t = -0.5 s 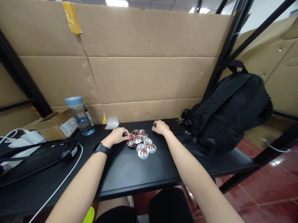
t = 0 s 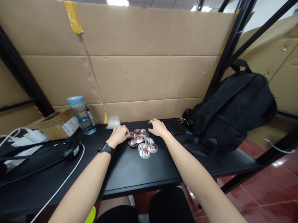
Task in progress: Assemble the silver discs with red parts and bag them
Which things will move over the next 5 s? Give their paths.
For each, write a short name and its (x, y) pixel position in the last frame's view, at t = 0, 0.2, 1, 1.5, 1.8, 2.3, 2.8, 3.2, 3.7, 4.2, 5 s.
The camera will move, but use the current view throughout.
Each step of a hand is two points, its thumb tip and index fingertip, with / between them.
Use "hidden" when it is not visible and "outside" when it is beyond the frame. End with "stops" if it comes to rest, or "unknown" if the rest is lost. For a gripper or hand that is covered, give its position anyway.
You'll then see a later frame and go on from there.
silver disc: (131, 134) (132, 132) (139, 129) (140, 129) (140, 129) (141, 129) (148, 124) (154, 122) (155, 126) (155, 127) hidden
small red part: hidden hidden (137, 129) (138, 128) (138, 128) (137, 129) (127, 125) (123, 129) (123, 130) hidden hidden
left hand: (129, 135)/(129, 137) (129, 133)/(128, 134) (136, 128)/(135, 130) (136, 128)/(135, 131) (136, 129)/(135, 131) (134, 128)/(134, 131) (125, 126)/(125, 128) (121, 128)/(120, 130) (121, 130)/(121, 132) (127, 131)/(128, 133) (131, 131)/(132, 133)
right hand: (149, 130)/(149, 125) (143, 130)/(142, 125) (134, 137)/(134, 127) (135, 137)/(135, 128) (136, 137)/(135, 127) (136, 136)/(136, 127) (144, 130)/(144, 124) (151, 128)/(154, 123) (154, 129)/(155, 124) (155, 128)/(155, 127) (148, 129)/(147, 126)

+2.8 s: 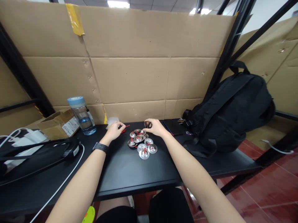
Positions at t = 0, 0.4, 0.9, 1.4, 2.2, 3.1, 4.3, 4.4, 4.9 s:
silver disc: (148, 125) (153, 123) (155, 126) (155, 127) hidden (157, 127) stops
small red part: (127, 126) (123, 129) (123, 131) hidden hidden hidden hidden hidden hidden
left hand: (125, 126)/(125, 128) (121, 129)/(120, 130) (121, 130)/(121, 132) (127, 132)/(128, 133) (131, 132)/(131, 133) (136, 129)/(136, 130) (136, 126)/(136, 127) stops
right hand: (143, 131)/(144, 124) (150, 128)/(154, 124) (153, 129)/(155, 125) (154, 128)/(155, 127) (147, 129)/(147, 126) (136, 137)/(135, 128) (136, 128)/(138, 121) stops

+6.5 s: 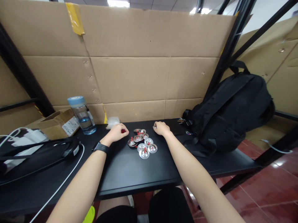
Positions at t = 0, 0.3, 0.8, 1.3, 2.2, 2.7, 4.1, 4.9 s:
silver disc: hidden (131, 137) (129, 137) (135, 132) (138, 128) (140, 125) (140, 126) (154, 123)
small red part: hidden hidden hidden (134, 131) (138, 127) (138, 125) (134, 128) (123, 129)
left hand: (128, 133)/(128, 134) (133, 138)/(132, 139) (131, 135)/(130, 136) (132, 129)/(132, 130) (132, 125)/(131, 126) (135, 128)/(135, 125) (132, 127)/(131, 129) (119, 129)/(119, 130)
right hand: (155, 127)/(154, 127) (149, 128)/(148, 125) (136, 136)/(134, 129) (132, 139)/(132, 130) (135, 133)/(136, 124) (135, 129)/(138, 122) (135, 131)/(137, 123) (153, 128)/(152, 124)

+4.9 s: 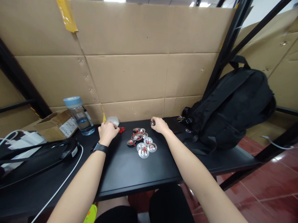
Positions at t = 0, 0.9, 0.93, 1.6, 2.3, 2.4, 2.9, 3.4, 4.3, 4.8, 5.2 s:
silver disc: (136, 130) (136, 130) (136, 130) (137, 130) (135, 132) (135, 131) (135, 126) (137, 125) (138, 127) (147, 122) (155, 126)
small red part: hidden hidden hidden hidden (135, 132) (135, 130) (135, 126) (138, 126) (135, 128) (129, 127) (123, 130)
left hand: (118, 128)/(118, 130) (121, 131)/(119, 133) (121, 131)/(119, 133) (125, 129)/(125, 130) (127, 131)/(127, 133) (129, 131)/(129, 133) (133, 128)/(133, 126) (136, 127)/(136, 128) (133, 127)/(133, 128) (127, 127)/(127, 128) (122, 131)/(123, 130)
right hand: (153, 126)/(151, 123) (154, 127)/(154, 125) (154, 127)/(153, 125) (140, 130)/(135, 130) (141, 132)/(132, 130) (141, 131)/(133, 129) (137, 132)/(132, 122) (135, 134)/(134, 123) (135, 134)/(135, 125) (145, 129)/(145, 120) (154, 130)/(156, 125)

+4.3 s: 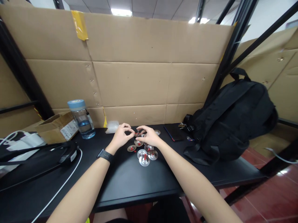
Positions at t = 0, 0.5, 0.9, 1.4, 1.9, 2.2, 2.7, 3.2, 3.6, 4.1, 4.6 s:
silver disc: (140, 133) (149, 128) (156, 132) (156, 132) (157, 132) (157, 132) (157, 133) (157, 133) (157, 133) hidden hidden
silver disc: hidden (138, 135) (138, 135) (136, 136) (135, 137) (134, 137) (131, 136) (138, 134) (141, 133) (146, 130) (156, 131)
small red part: (137, 133) (130, 132) (124, 135) hidden hidden hidden hidden hidden hidden hidden hidden
small red part: hidden hidden hidden hidden hidden hidden (133, 136) (136, 133) (138, 133) (133, 133) (124, 135)
left hand: (134, 133)/(135, 134) (128, 132)/(128, 133) (123, 135)/(124, 135) (138, 135)/(141, 135) (131, 138)/(137, 137) (134, 138)/(135, 139) (129, 134)/(131, 135) (133, 133)/(135, 133) (136, 132)/(136, 134) (130, 131)/(130, 134) (122, 132)/(122, 135)
right hand: (136, 140)/(136, 130) (147, 134)/(147, 125) (155, 136)/(157, 131) (155, 135)/(157, 133) (152, 134)/(152, 129) (150, 134)/(150, 130) (141, 136)/(139, 131) (136, 141)/(134, 131) (135, 140)/(136, 131) (141, 137)/(142, 130) (155, 132)/(155, 129)

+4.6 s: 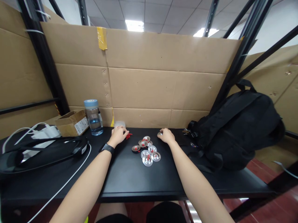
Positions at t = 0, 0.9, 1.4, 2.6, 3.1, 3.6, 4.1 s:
silver disc: (147, 139) (146, 138) (145, 141) (146, 137) (145, 136) (158, 133) (159, 135)
small red part: (147, 139) (146, 138) (143, 142) (141, 136) (137, 134) (128, 134) (129, 135)
left hand: (128, 131)/(127, 135) (130, 133)/(129, 136) (141, 144)/(142, 143) (138, 136)/(138, 137) (133, 134)/(134, 135) (127, 134)/(126, 135) (127, 134)/(126, 136)
right hand: (159, 135)/(159, 133) (150, 142)/(145, 140) (145, 143)/(142, 142) (146, 137)/(144, 137) (148, 135)/(146, 136) (160, 133)/(158, 135) (164, 133)/(163, 133)

